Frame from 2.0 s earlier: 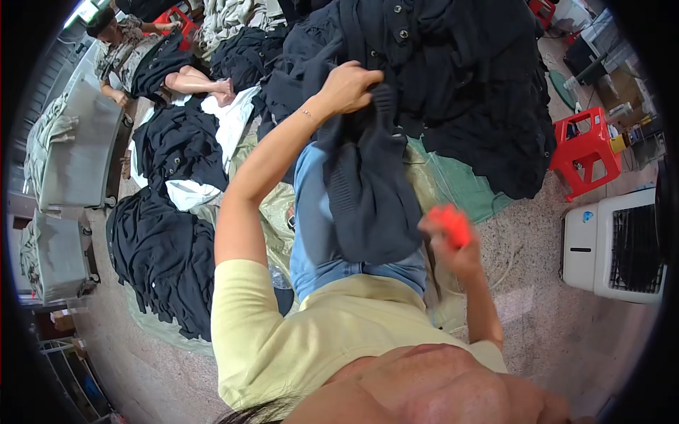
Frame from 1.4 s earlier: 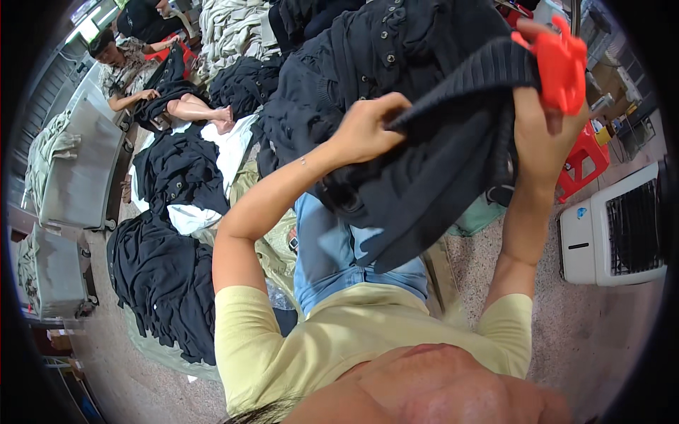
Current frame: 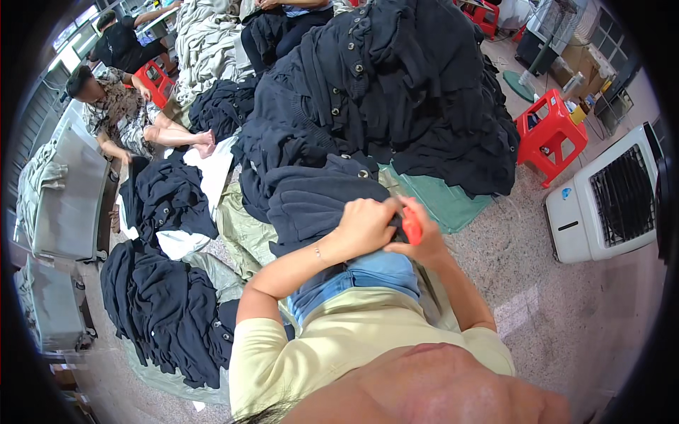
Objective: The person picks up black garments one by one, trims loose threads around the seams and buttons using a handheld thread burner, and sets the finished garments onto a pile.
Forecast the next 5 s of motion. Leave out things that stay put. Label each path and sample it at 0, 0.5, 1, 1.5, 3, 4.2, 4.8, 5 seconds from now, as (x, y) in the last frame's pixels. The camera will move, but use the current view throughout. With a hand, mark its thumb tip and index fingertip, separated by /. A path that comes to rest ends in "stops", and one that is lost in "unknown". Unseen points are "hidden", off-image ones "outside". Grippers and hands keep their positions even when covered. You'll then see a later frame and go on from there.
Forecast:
red-handled tool with metal nozzle: (411, 225) (379, 158) (484, 180) (423, 233) (360, 249) (349, 249) (381, 259) (387, 264)
black buttoned knit cardigan: (324, 207) (335, 194) (339, 191) (336, 203) (326, 204) (319, 208) (328, 209) (328, 210)
left hand: (388, 228)/(390, 215) (302, 218)/(297, 211) (304, 222)/(305, 211) (286, 237)/(297, 237) (286, 240)/(290, 238) (258, 233)/(260, 223) (289, 242)/(292, 232) (295, 244)/(291, 231)
right hand: (385, 246)/(402, 196) (360, 157)/(372, 137) (472, 188)/(477, 164) (416, 240)/(413, 212) (355, 256)/(369, 248) (341, 258)/(358, 251) (373, 268)/(389, 260) (382, 273)/(399, 264)

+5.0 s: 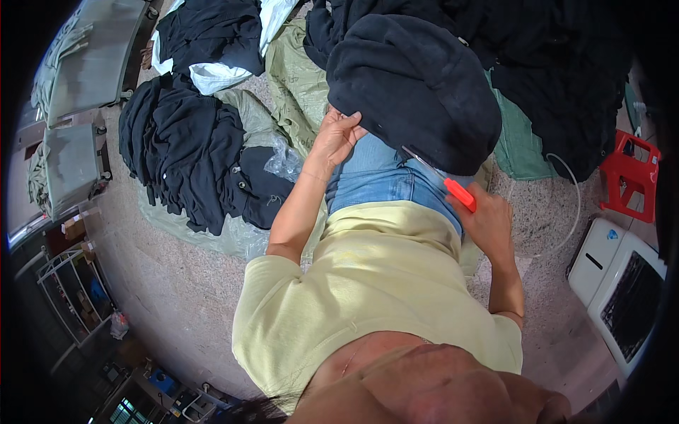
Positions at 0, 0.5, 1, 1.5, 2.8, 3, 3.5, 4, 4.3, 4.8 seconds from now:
red-handled tool with metal nozzle: (457, 192) (535, 188) (523, 172) (538, 127) (491, 165) (470, 144) (483, 139) (483, 158) (515, 171) (497, 181)
black buttoned knit cardigan: (416, 90) (386, 76) (427, 93) (501, 51) (407, 99) (407, 98) (409, 99) (417, 99) (428, 101) (426, 104)
left hand: (359, 113)/(359, 96) (221, 62)/(218, 61) (441, 166)/(468, 164) outside (359, 87)/(356, 77) (356, 89)/(350, 77) (365, 86)/(362, 70) (377, 98)/(377, 84) (414, 118)/(427, 100) (412, 117)/(420, 104)
right hand: (448, 200)/(469, 200) (515, 181)/(520, 178) (511, 166)/(517, 159) (507, 124)/(540, 106) (480, 168)/(497, 150) (458, 151)/(482, 148) (467, 145)/(491, 146) (468, 166)/(491, 166) (499, 172)/(512, 173) (486, 187)/(498, 186)

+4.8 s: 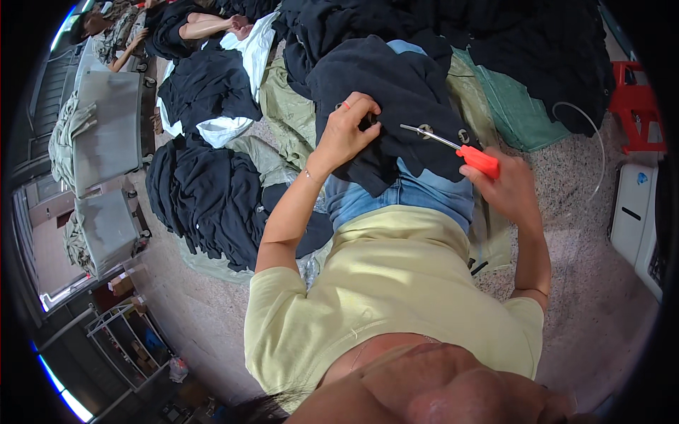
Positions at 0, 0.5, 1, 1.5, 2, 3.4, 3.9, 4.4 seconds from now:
red-handled tool with metal nozzle: (477, 160) (514, 177) (519, 176) (525, 187) (518, 180) (531, 187) (546, 188) (533, 155)
black buttoned knit cardigan: (385, 108) (395, 110) (402, 114) (399, 115) (398, 112) (394, 114) (394, 119) (371, 130)
left hand: (377, 125)/(378, 111) (426, 136)/(426, 124) (392, 119)/(400, 109) (449, 137)/(455, 124) (443, 143)/(448, 128) (465, 151)/(469, 136) (442, 135)/(466, 80) (303, 104)/(332, 90)
right hand: (465, 170)/(481, 164) (500, 183)/(505, 171) (502, 178)/(504, 164) (511, 189)/(513, 177) (505, 188)/(506, 179) (520, 193)/(524, 194) (529, 186)/(529, 181) (518, 153)/(519, 151)

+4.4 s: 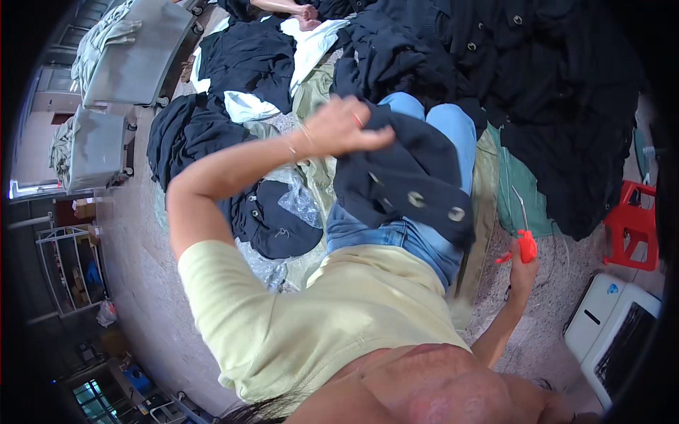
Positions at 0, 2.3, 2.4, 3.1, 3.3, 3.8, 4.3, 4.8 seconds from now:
red-handled tool with metal nozzle: (526, 245) (551, 142) (597, 143) (428, 180) (379, 169) (566, 237) (502, 230) (395, 194)
black buttoned knit cardigan: hidden (438, 44) (445, 43) (415, 132) (423, 131) (441, 141) (427, 140) (418, 146)
right hand: (515, 240)/(515, 237) (503, 123)/(579, 107) (542, 124)/(585, 101) (409, 192)/(434, 160) (385, 195)/(382, 157) (544, 219)/(561, 210) (489, 232)/(504, 211) (389, 203)/(408, 202)

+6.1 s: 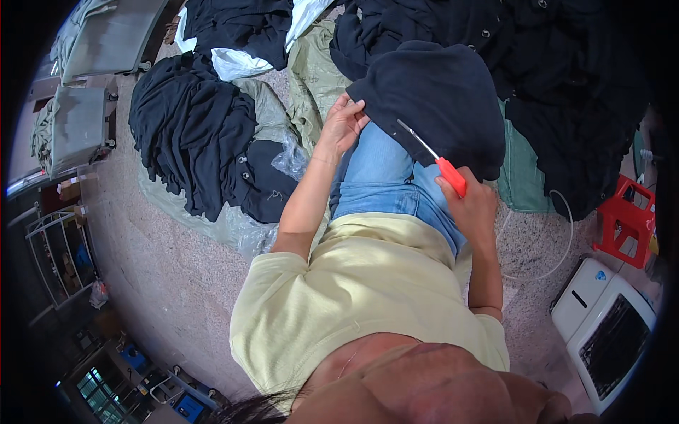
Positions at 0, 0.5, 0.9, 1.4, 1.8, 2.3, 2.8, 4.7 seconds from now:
red-handled tool with metal nozzle: (450, 175) (449, 176) (461, 195) (470, 199) (533, 208) (533, 201) (603, 226) (484, 139)
black buttoned knit cardigan: (435, 106) (434, 108) (438, 108) (435, 107) (433, 104) (447, 97) (576, 133) (414, 125)
left hand: (356, 98)/(361, 92) (355, 108)/(355, 100) (387, 119)/(381, 111) (346, 98)/(338, 93) (336, 71)/(329, 61) (497, 145)/(524, 149) unknown
right hand: (439, 181)/(454, 180) (434, 183)/(450, 179) (450, 197)/(466, 200) (460, 200)/(472, 198) (522, 196)/(527, 196) (521, 194)/(534, 189) (584, 189)/(614, 180) (468, 142)/(485, 141)

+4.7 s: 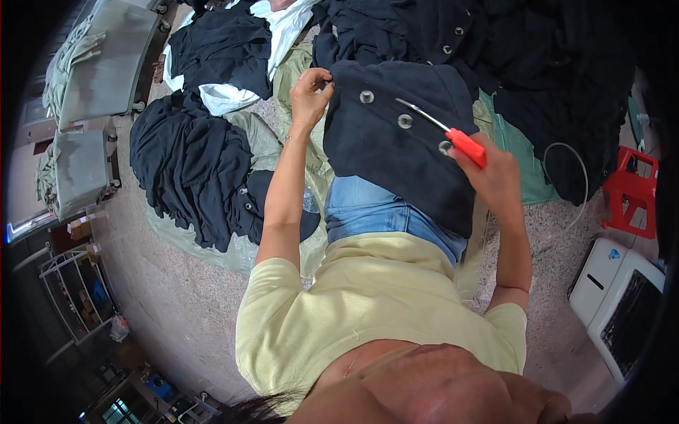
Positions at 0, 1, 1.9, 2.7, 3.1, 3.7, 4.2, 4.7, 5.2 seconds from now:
red-handled tool with metal nozzle: (465, 146) (501, 181) (515, 205) (509, 211) (521, 218) (520, 213) (532, 223) (526, 230) (530, 229)
black buttoned knit cardigan: (401, 138) (408, 141) (414, 139) (414, 139) (418, 138) (417, 137) (406, 130) (412, 135) (420, 139)
left hand: (337, 89)/(333, 81) (412, 130)/(412, 117) (445, 159)/(451, 143) (398, 125)/(407, 116) (468, 170)/(476, 160) (454, 164)/(462, 161) (473, 175)/(471, 164) (470, 177)/(474, 174) (462, 111)/(465, 72)
right hand: (448, 153)/(467, 148) (487, 184)/(499, 184) (504, 205)/(511, 204) (501, 212)/(501, 206) (510, 217)/(511, 207) (510, 217)/(508, 215) (525, 223)/(520, 220) (518, 232)/(514, 234) (520, 225)/(517, 221)

